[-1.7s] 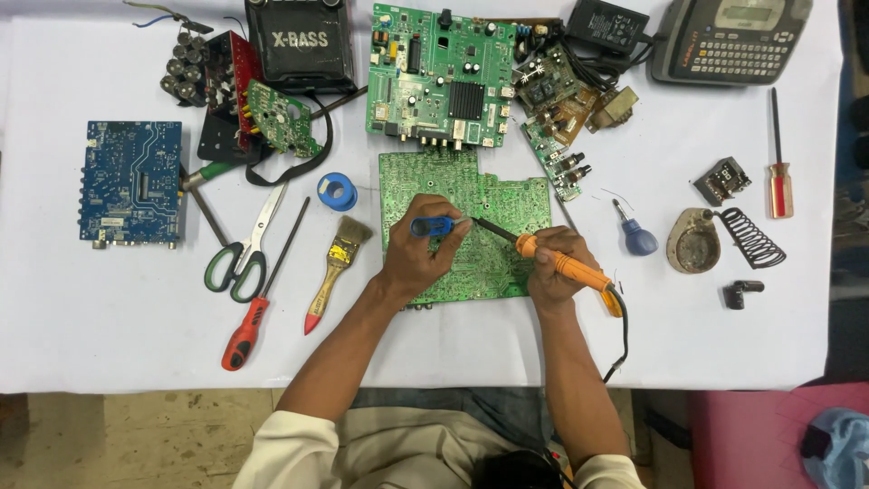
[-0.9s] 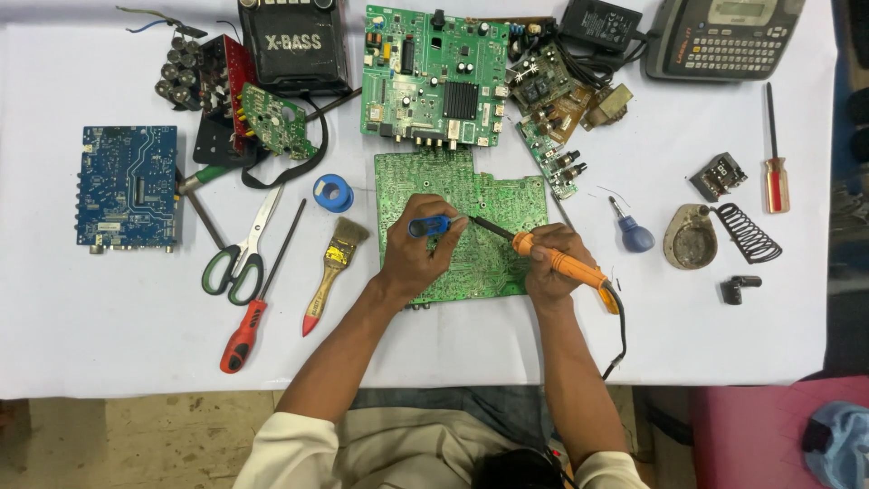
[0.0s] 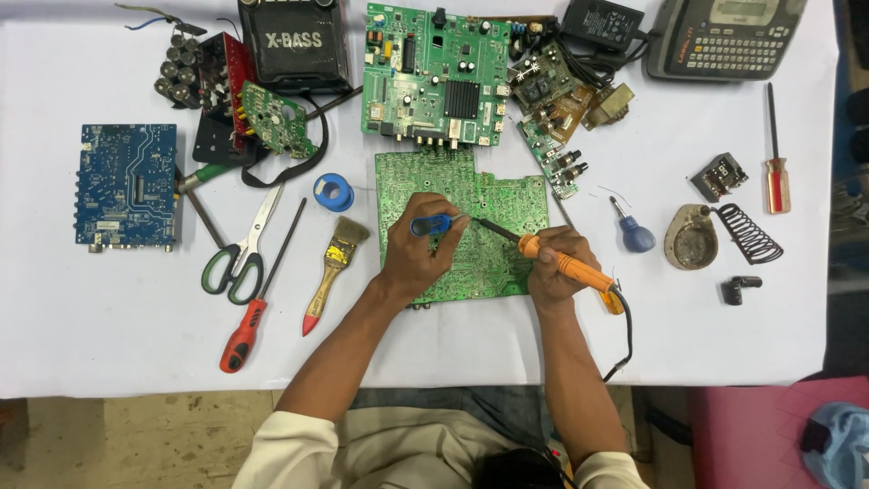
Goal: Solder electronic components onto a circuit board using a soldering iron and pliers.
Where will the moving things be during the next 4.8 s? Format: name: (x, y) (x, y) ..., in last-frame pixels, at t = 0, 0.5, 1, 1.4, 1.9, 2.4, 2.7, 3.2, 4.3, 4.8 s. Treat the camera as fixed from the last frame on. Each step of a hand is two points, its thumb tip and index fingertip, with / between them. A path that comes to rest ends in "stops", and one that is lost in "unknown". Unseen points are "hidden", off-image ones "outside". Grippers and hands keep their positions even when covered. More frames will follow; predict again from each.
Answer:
orange-handled soldering iron: (546, 254) (546, 255) (545, 254) (548, 252) (557, 251) (561, 251) (568, 253) (565, 249) (545, 254) (551, 257)
blue desoldering pump: (434, 224) (442, 234) (446, 233) (438, 233) (455, 235) (465, 232) (469, 230) (471, 234) (457, 232) (422, 212)
left hand: (465, 216)/(457, 213) (468, 224)/(462, 219) (471, 223)/(463, 217) (466, 221)/(459, 216) (478, 227)/(473, 220) (490, 227)/(485, 220) (492, 224)/(485, 218) (496, 229)/(490, 217) (480, 226)/(471, 220) (446, 224)/(448, 209)
right hand: (545, 248)/(544, 249) (544, 248)/(542, 248) (540, 246)/(541, 249) (546, 243)/(546, 247) (559, 239)/(557, 248) (559, 237)/(560, 249) (570, 236)/(568, 251) (566, 233)/(566, 250) (545, 239)/(544, 254) (551, 252)/(547, 255)

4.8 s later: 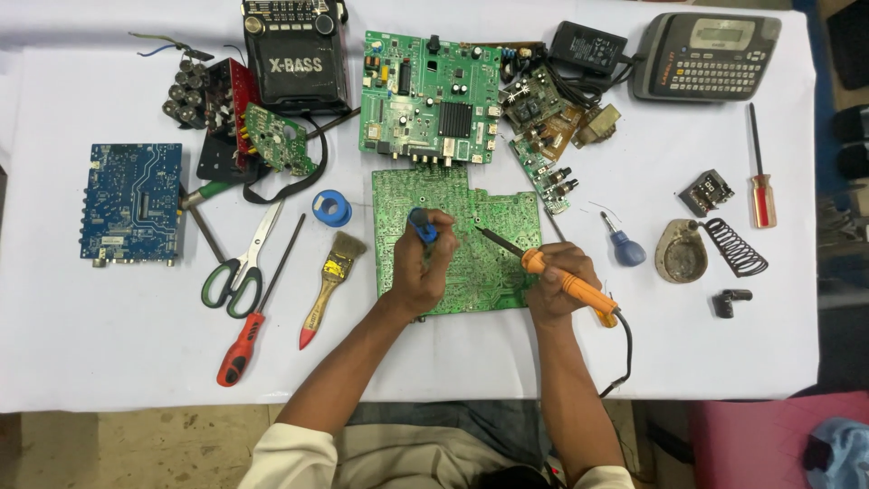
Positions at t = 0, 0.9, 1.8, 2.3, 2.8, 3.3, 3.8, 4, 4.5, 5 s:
orange-handled soldering iron: (550, 270) (537, 263) (577, 232) (529, 247) (536, 263) stops
blue desoldering pump: (424, 227) (483, 248) (426, 253) (429, 240) (436, 242) (425, 221) (427, 235) (428, 237) (445, 254) (443, 248)
left hand: (446, 238)/(449, 224) (502, 259)/(483, 262) (436, 260)/(448, 255) (443, 247)/(450, 242) (451, 245)/(456, 239) (446, 228)/(448, 216) (450, 233)/(454, 226) (451, 239)/(453, 232) (465, 247)/(466, 239) (463, 245)/(464, 235)
right hand: (550, 265)/(545, 268) (494, 323)/(531, 275) (581, 273)/(591, 208) (523, 250)/(525, 240) (546, 263)/(535, 255) (545, 261)/(537, 255) (543, 259)/(540, 258) (544, 257)/(543, 256) (543, 259)/(541, 260) (541, 260)/(540, 264)

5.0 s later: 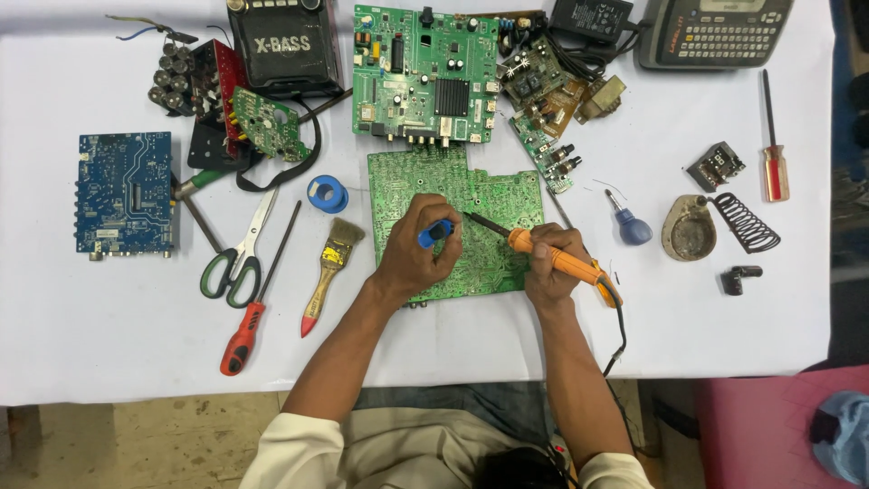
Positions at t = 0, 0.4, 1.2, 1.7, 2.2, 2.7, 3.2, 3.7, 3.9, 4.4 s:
orange-handled soldering iron: (536, 249) (540, 248) (539, 248) (543, 246) (540, 247) (547, 252) (549, 252) (554, 250) stops
blue desoldering pump: (436, 232) (436, 237) (432, 227) (441, 215) (444, 217) (448, 222) (455, 226) (454, 225) (456, 229) (461, 234)
left hand: (457, 228)/(458, 218) (458, 233)/(459, 222) (456, 223)/(455, 212) (456, 217)/(455, 199) (460, 219)/(461, 201) (466, 223)/(463, 205) (470, 226)/(467, 208) (472, 224)/(470, 207) (473, 227)/(471, 210) (481, 230)/(479, 211)
right hand: (539, 242)/(539, 246) (544, 240)/(542, 246) (541, 241)/(541, 246) (546, 238)/(544, 242) (543, 239)/(542, 246) (551, 242)/(549, 250) (554, 243)/(552, 253) (559, 240)/(559, 251) stops

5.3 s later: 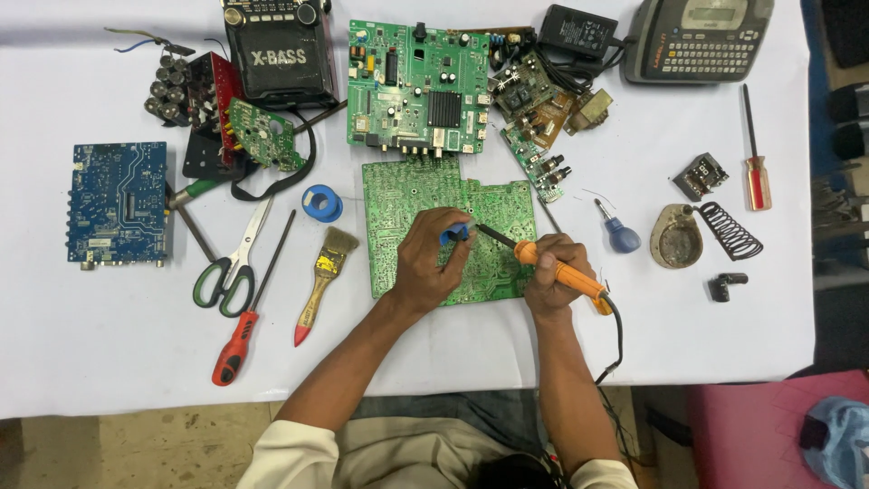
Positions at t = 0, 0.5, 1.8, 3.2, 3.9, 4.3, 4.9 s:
blue desoldering pump: (455, 234) (437, 222) (436, 228) (436, 231) (436, 232) (432, 233) (442, 235)
left hand: (471, 232)/(468, 217) (442, 245)/(459, 222) (448, 229)/(452, 210) (452, 232)/(453, 215) (452, 231)/(452, 215) (449, 231)/(449, 214) (458, 235)/(458, 217)

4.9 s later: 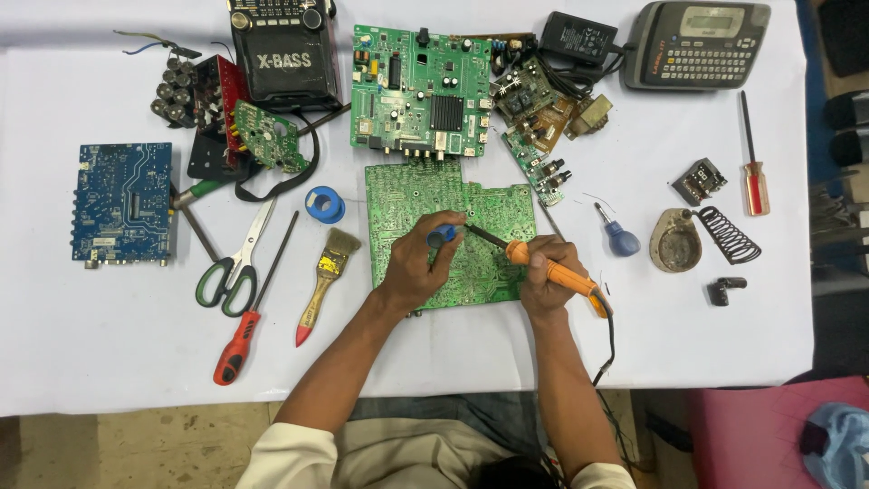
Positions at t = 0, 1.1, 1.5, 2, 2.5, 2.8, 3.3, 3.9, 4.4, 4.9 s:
orange-handled soldering iron: (535, 261) (529, 259) (526, 260) (526, 260) (525, 262) (524, 262) (516, 261) (522, 261) stops
blue desoldering pump: (443, 235) (436, 227) (429, 223) (431, 226) (421, 223) (429, 228) (425, 223) (425, 228) (428, 229) (428, 238)
left hand: (459, 235)/(459, 217) (450, 231)/(453, 214) (443, 227)/(444, 208) (445, 228)/(448, 211) (439, 225)/(437, 207) (446, 230)/(445, 211) stops
right hand: (536, 249)/(536, 258) (526, 251)/(528, 259) (525, 254)/(525, 261) (526, 253)/(526, 260) (523, 257)/(523, 261) (523, 256)/(524, 261) (512, 254)/(516, 260) (521, 257)/(524, 259) (522, 253)/(523, 259) (526, 249)/(525, 258)

